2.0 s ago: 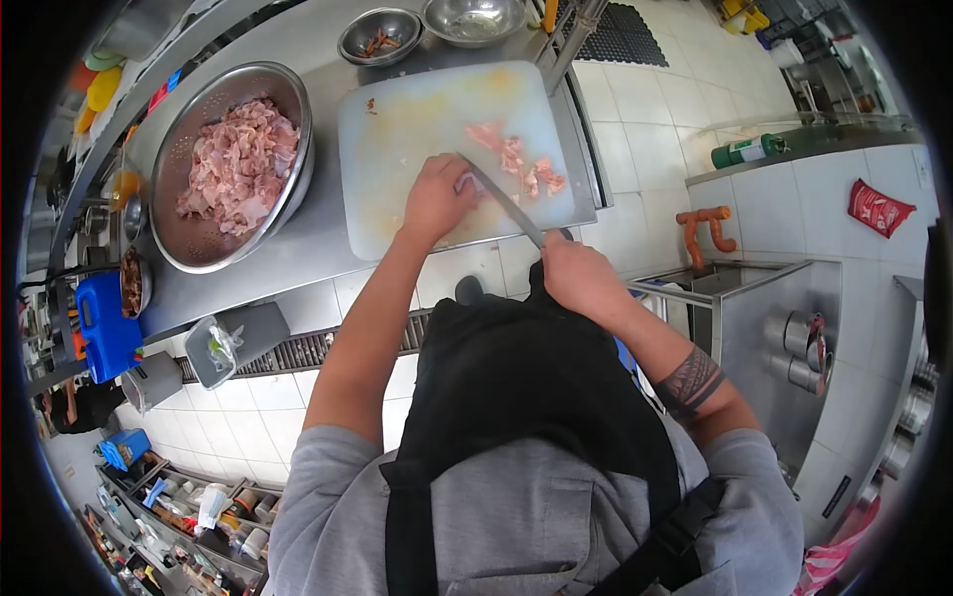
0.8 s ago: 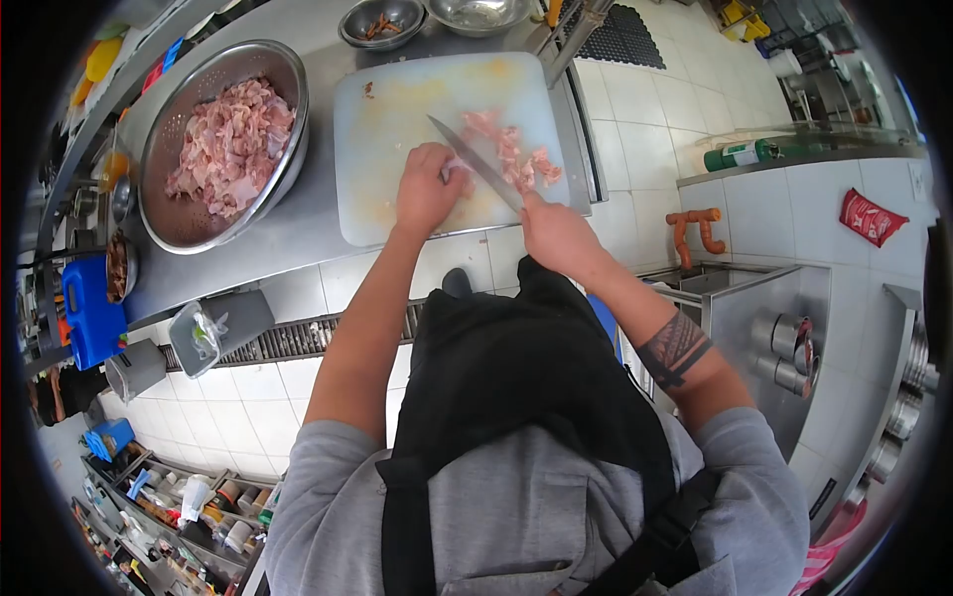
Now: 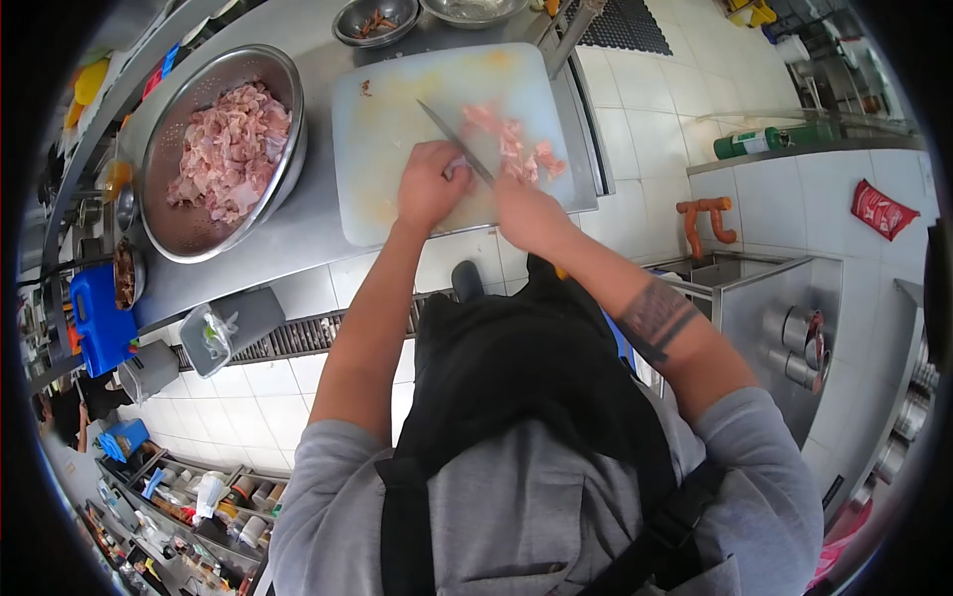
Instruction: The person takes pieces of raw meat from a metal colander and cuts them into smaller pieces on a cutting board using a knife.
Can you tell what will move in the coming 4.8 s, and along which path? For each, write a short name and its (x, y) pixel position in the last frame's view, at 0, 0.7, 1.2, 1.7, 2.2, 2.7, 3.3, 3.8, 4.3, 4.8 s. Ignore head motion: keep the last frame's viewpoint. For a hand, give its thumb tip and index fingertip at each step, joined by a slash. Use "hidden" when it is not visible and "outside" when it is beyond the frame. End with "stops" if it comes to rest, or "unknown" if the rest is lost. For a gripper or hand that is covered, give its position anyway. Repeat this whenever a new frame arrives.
large knife with yellow handle: (474, 161) (483, 180) (493, 197) (500, 214) (438, 156) (498, 184) (428, 167) (466, 186) (432, 188) (537, 157)
small strip of raw meat: (460, 173) (458, 178) (452, 177) (444, 185) (438, 179) (431, 185) (432, 188) (424, 187) (420, 198) hidden
left hand: (460, 169)/(458, 156) (461, 174)/(458, 159) (449, 172)/(443, 162) (447, 186)/(440, 168) (452, 183)/(445, 169) (431, 186)/(423, 182) (436, 190)/(434, 181) (410, 190)/(404, 180) (420, 199)/(422, 189) (469, 204)/(422, 147)
right hand: (501, 202)/(506, 192) (520, 225)/(521, 214) (531, 241)/(535, 227) (544, 255)/(547, 247) (475, 194)/(475, 182) (540, 228)/(549, 224) (467, 202)/(467, 192) (513, 223)/(521, 217) (475, 228)/(475, 216) (567, 183)/(561, 173)

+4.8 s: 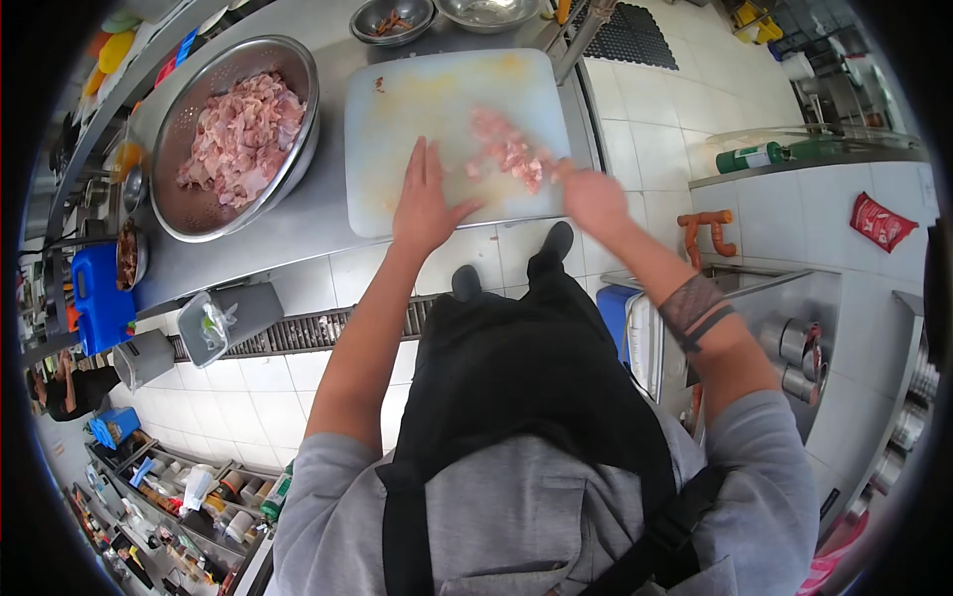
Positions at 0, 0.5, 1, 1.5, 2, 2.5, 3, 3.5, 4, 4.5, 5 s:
large knife with yellow handle: (542, 158) (564, 189) (421, 169) (429, 134) (581, 167) (577, 181) (555, 189) (545, 188) (551, 192) (548, 187) (575, 192)
bunch of diced raw meat: (508, 150) (510, 176) (411, 155) (210, 132) hidden hidden hidden hidden hidden hidden hidden
large piece of raw chicken: hidden hidden hidden hidden hidden hidden (255, 163) (223, 116) (260, 162) (227, 140) (457, 142)
left hand: (475, 201)/(431, 143) (505, 191)/(491, 136) (417, 140)/(411, 126) (201, 113)/(183, 118) (274, 164)/(234, 144) (258, 173)/(243, 167) (236, 175)/(228, 175) (194, 143)/(189, 126) (258, 146)/(259, 129) (212, 124)/(211, 107) (471, 194)/(481, 176)
right hand: (571, 184)/(566, 174) (573, 227)/(573, 234) (420, 212)/(425, 221) (435, 182)/(439, 187) (574, 209)/(578, 214) (578, 228)/(579, 236) (562, 238)/(566, 241) (559, 236)/(563, 242) (566, 241)/(574, 251) (562, 235)/(568, 245) (580, 241)/(584, 250)

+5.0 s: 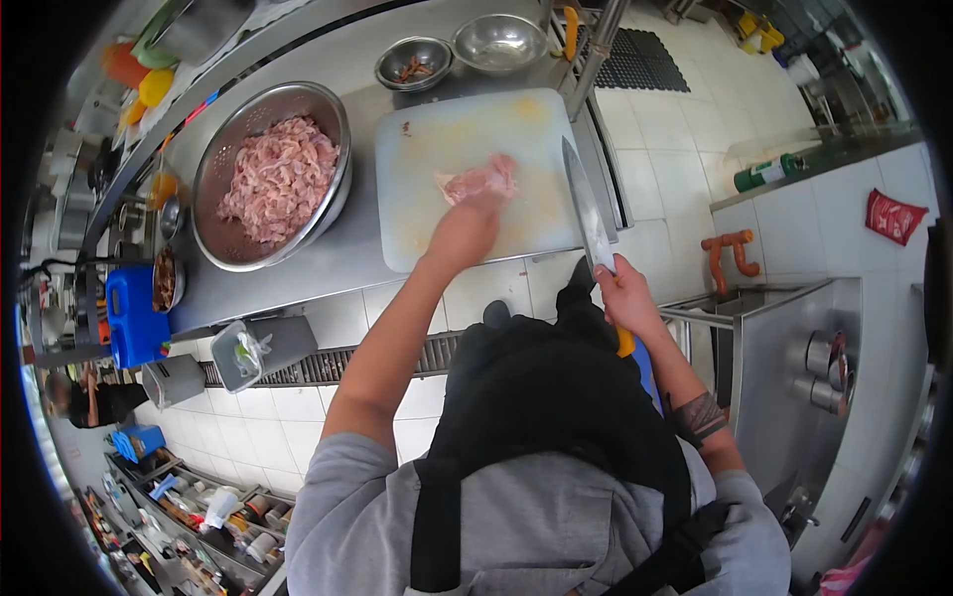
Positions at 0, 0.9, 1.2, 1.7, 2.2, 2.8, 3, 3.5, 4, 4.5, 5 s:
large knife with yellow handle: (591, 223) (601, 222) (598, 230) (586, 227) (624, 231) (580, 228) (559, 238) (518, 201) (503, 206) (500, 220) (524, 244)
large piece of raw chicken: (479, 182) (489, 191) (491, 192) (494, 198) (497, 191) (522, 198) (521, 196) (512, 194) (500, 203) stops
left hand: (495, 230)/(504, 213) (508, 161)/(510, 154) (485, 182)/(460, 171) (512, 184)/(496, 157) (491, 179)/(485, 170) (503, 215)/(496, 202) (510, 204)/(506, 194) (496, 210)/(494, 202) (485, 218)/(485, 212) (475, 217)/(481, 212) (483, 206)/(476, 198)
right hand: (598, 270)/(602, 278) (608, 266)/(612, 275) (606, 271)/(611, 282) (596, 270)/(601, 277) (626, 276)/(629, 284) (604, 266)/(601, 249) (583, 272)/(580, 236) (543, 230)/(533, 201) (528, 234)/(517, 203) (525, 249)/(514, 217) (550, 272)/(540, 238)

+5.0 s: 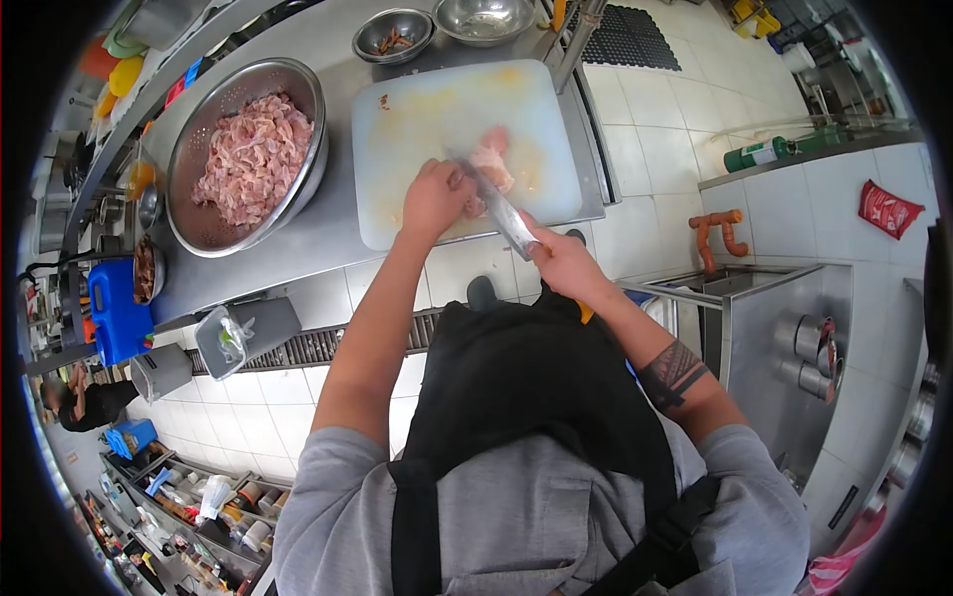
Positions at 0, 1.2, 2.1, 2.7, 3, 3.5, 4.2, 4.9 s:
large knife with yellow handle: (506, 219) (563, 186) (573, 196) (526, 200) (494, 153) (568, 231) (592, 193) (564, 213)
large piece of raw chicken: (484, 173) (488, 179) (490, 158) (487, 169) (482, 172) (478, 167) (429, 150) (477, 164)
left hand: (464, 180)/(456, 172) (488, 176)/(499, 158) (479, 178)/(459, 167) (479, 151)/(476, 142) (475, 151)/(468, 142) (440, 149)/(436, 147) (407, 125)/(411, 117) (467, 202)/(467, 184)
right hand: (534, 248)/(523, 212) (580, 229)/(581, 190) (594, 236)/(595, 201) (551, 231)/(545, 199) (511, 180)/(507, 151) (616, 262)/(595, 227) (613, 235)/(614, 196) (585, 255)/(594, 248)

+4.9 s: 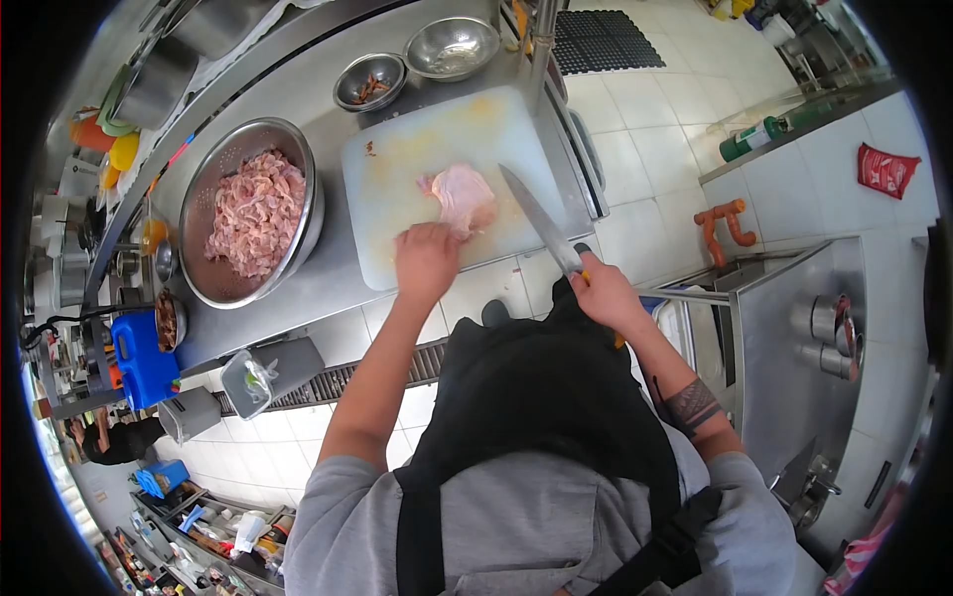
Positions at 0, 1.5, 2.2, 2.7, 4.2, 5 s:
large knife with yellow handle: (549, 235) (555, 232) (546, 221) (541, 220) (525, 217) (533, 216)
large piece of raw chicken: (460, 200) (462, 216) (455, 214) (450, 215) stops
left hand: (455, 237)/(453, 219) (464, 224)/(461, 208) (496, 222)/(497, 204) (482, 219)/(478, 210) (479, 203)/(472, 191) (481, 209)/(471, 194)
right hand: (574, 274)/(583, 265) (579, 274)/(588, 270) (578, 278)/(572, 264) (580, 269)/(577, 254) (577, 248)/(575, 240) (576, 251)/(576, 243)

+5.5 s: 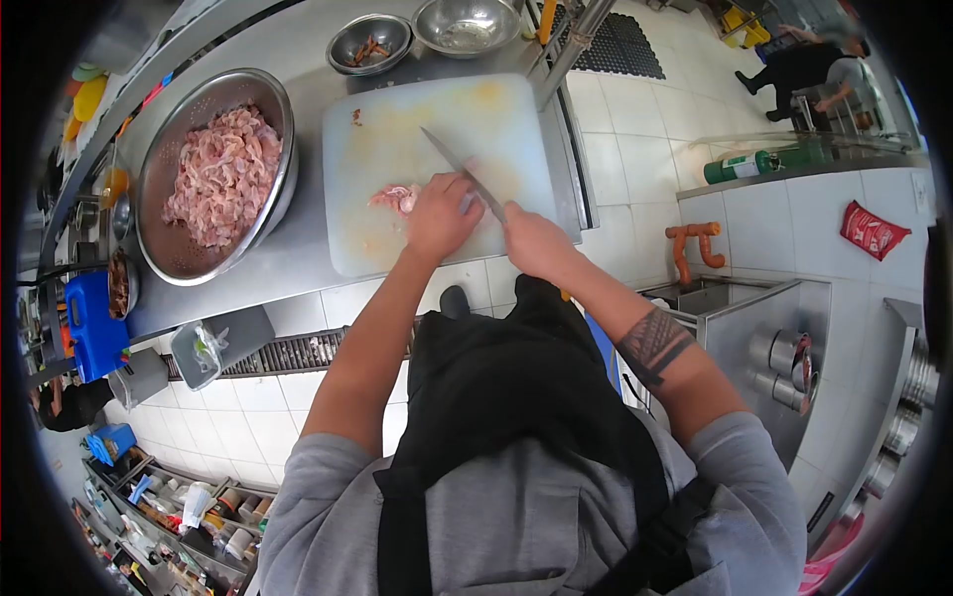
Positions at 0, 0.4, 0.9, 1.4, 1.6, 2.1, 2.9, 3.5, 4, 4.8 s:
large knife with yellow handle: (476, 186) (521, 223) (471, 186) (507, 213) (507, 233) (460, 182) (472, 203) (498, 210) (486, 230) (503, 235)
large piece of raw chicken: (429, 197) (432, 203) (428, 199) (427, 209) (426, 211) (419, 209) (415, 204) (408, 209) stops
left hand: (475, 202)/(471, 186) (468, 207)/(463, 190) (472, 209)/(472, 194) (466, 220)/(459, 197) (473, 221)/(473, 204) (478, 221)/(473, 212) (454, 206)/(450, 190) (437, 218)/(431, 199) (439, 215)/(435, 199) (435, 219)/(429, 203)
right hand: (515, 231)/(515, 222) (559, 268)/(562, 260) (512, 234)/(514, 225) (550, 254)/(552, 247) (551, 276)/(552, 270) (499, 227)/(496, 213) (520, 244)/(515, 231) (544, 247)/(546, 238) (538, 269)/(534, 260) (546, 278)/(548, 270)

